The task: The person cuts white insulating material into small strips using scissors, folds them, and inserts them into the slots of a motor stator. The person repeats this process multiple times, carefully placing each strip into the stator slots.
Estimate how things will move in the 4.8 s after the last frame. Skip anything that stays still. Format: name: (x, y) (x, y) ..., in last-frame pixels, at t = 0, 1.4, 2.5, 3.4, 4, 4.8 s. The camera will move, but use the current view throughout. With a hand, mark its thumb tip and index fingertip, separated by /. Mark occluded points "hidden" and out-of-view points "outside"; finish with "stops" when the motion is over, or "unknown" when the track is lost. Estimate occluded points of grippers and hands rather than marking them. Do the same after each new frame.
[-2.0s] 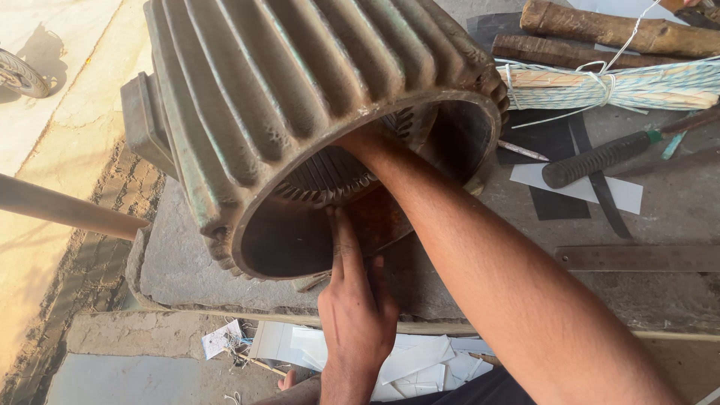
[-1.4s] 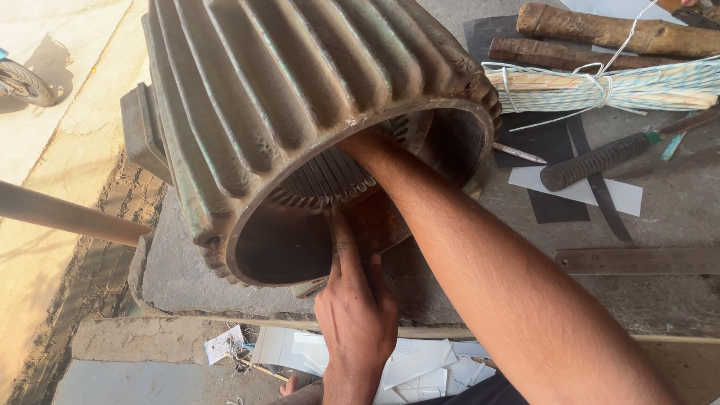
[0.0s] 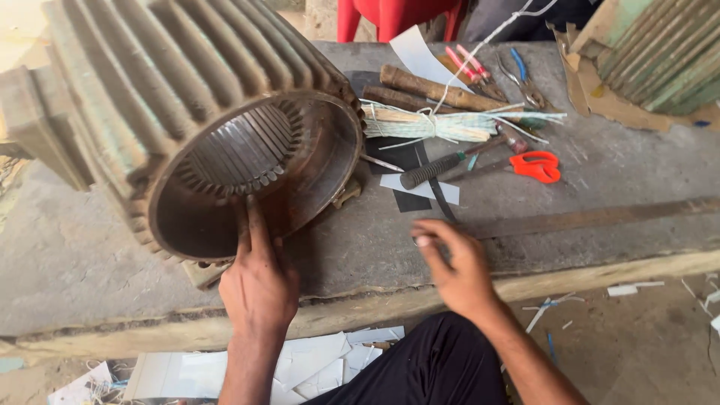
white insulating strip: (420, 188) (440, 199) outside outside outside outside
left hand: (276, 245)/(247, 194) (302, 398)/(300, 381) (362, 379)/(365, 372) outside/(378, 393) outside outside
right hand: (417, 237)/(411, 219) (470, 207)/(469, 207) (388, 370)/(383, 361) (406, 400)/(401, 386) (416, 402)/(417, 391) (420, 399)/(416, 388)

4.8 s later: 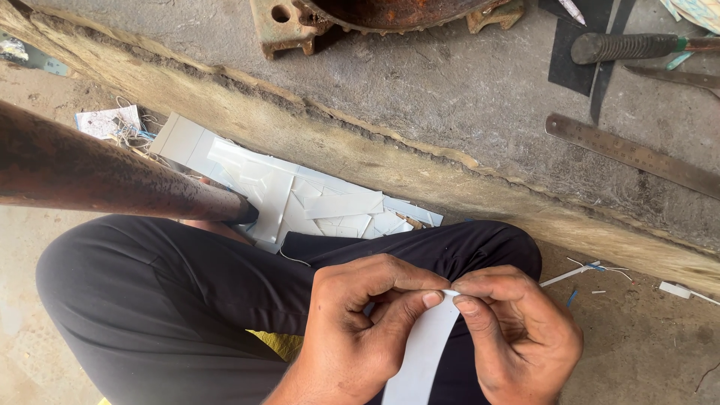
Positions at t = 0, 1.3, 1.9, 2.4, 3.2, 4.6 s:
white insulating strip: (422, 351) (419, 330) (414, 325) (411, 313) (409, 279) (370, 135)
left hand: (432, 294)/(439, 285) (424, 281)/(432, 274) (424, 287)/(430, 280) (410, 290)/(410, 287) (329, 253)/(327, 239) (361, 107)/(378, 99)
right hand: (465, 293)/(468, 282) (460, 295)/(461, 274) (451, 289)/(458, 277) (435, 295)/(440, 289) (440, 278)/(441, 272) (402, 188)/(404, 169)

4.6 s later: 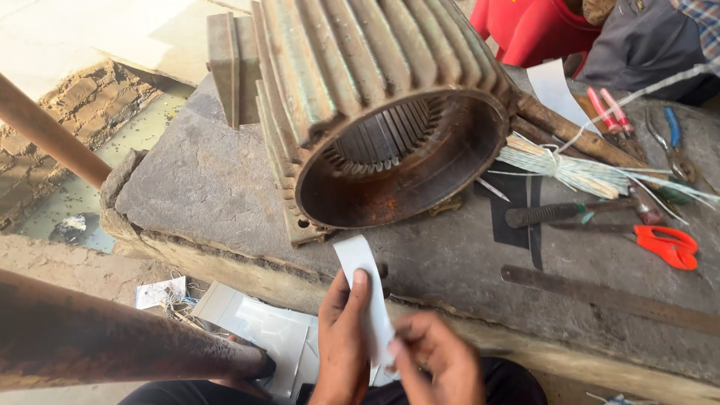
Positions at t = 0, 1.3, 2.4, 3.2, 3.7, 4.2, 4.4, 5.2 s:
white insulating strip: (368, 295) (371, 154) (378, 148) (378, 147) (373, 148) (373, 147) (377, 146) (386, 124)
left hand: (358, 277)/(372, 266) (371, 225)/(375, 162) (379, 216)/(380, 180) (372, 214)/(379, 172) (362, 213)/(377, 164) (374, 211)/(378, 191) (382, 216)/(384, 203) (366, 189)/(375, 159)
right hand: (399, 338)/(399, 321) (394, 160)/(380, 151) (394, 140)/(388, 130) (379, 111)/(379, 111) (369, 115)/(371, 111) (364, 113)/(364, 106) (371, 112)/(370, 105) (451, 245)/(442, 218)

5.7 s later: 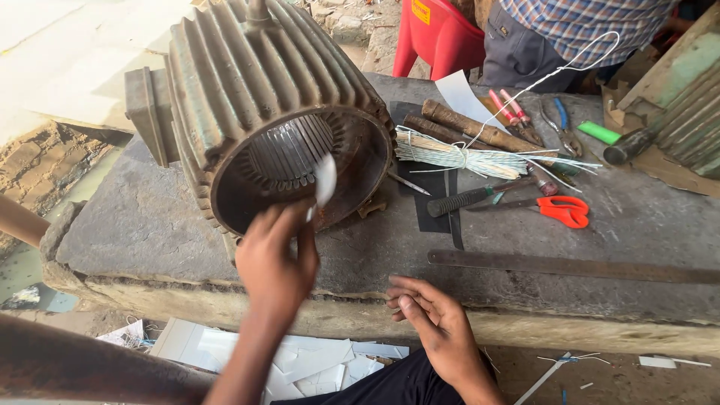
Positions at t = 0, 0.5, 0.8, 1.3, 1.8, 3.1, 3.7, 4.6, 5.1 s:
white insulating strip: (324, 182) (366, 358) (368, 376) (344, 378) (340, 370) (317, 380) (317, 380) (316, 373) (316, 373)
orange-handled scissors: (541, 206) (541, 206) (541, 206) (549, 209) (552, 363) outside outside outside outside
left hand: (309, 228)/(310, 215) (343, 376)/(338, 329) (401, 367)/(401, 348) (377, 378)/(369, 365) (368, 367)/(358, 359) (344, 370)/(337, 363) (343, 372)/(335, 364) (357, 367)/(342, 357) (355, 368)/(340, 358)
right hand: (401, 298)/(389, 275) (412, 370)/(400, 369) (426, 390)/(420, 391) (593, 227)/(572, 201) (549, 381)/(535, 351) outside outside outside outside

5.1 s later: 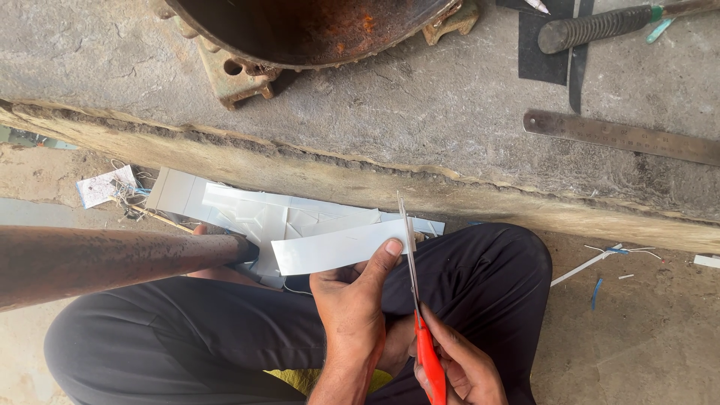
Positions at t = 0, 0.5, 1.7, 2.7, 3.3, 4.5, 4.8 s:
white insulating strip: (343, 246) (341, 246) (314, 252) (410, 350) (411, 372) (421, 391) (498, 279)
orange-handled scissors: (419, 316) (416, 314) (672, 198) (702, 162) stops
left hand: (393, 247)/(373, 232) (394, 245)/(373, 231) (358, 250)/(353, 237) (403, 347)/(413, 312) (408, 330)/(404, 317) (423, 342)/(423, 327) (374, 290)/(378, 282)
right hand: (419, 367)/(423, 310) (417, 362)/(420, 304) (627, 260)/(648, 226) (425, 319)/(411, 286) (425, 331)/(427, 327) (449, 340)/(453, 327) (538, 239)/(560, 226)

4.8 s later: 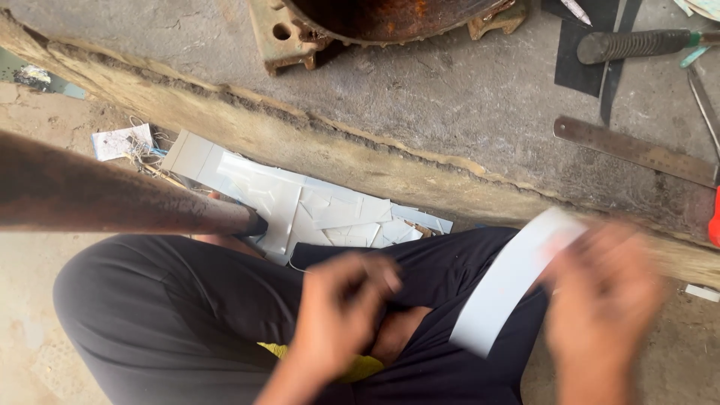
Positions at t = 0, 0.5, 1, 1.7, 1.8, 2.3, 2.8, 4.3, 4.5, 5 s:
white insulating strip: (509, 279) (483, 303) (453, 355) (437, 368) (437, 378) (442, 379) (442, 378) (451, 310) (447, 246) (440, 114)
steel ruler: (646, 154) (646, 154) (646, 154) (646, 154) (646, 154) (646, 154) (646, 154) (646, 154) (646, 154) outside
left hand: (383, 277)/(387, 269) (430, 246)/(429, 229) (451, 302)/(449, 282) (440, 325)/(444, 310) (439, 328)/(445, 313) (441, 332)/(451, 315) (446, 322)/(451, 309) (469, 286)/(467, 279) (450, 191)/(464, 181) (470, 173)/(496, 151)
right hand: (553, 245)/(577, 234) (500, 239)/(503, 227) (466, 302)/(469, 297) (466, 323)/(472, 304) (468, 324)/(476, 306) (478, 319)/(487, 312) (476, 324)/(486, 306) (485, 301)/(495, 300) (566, 195)/(578, 165) (537, 192)/(538, 178)

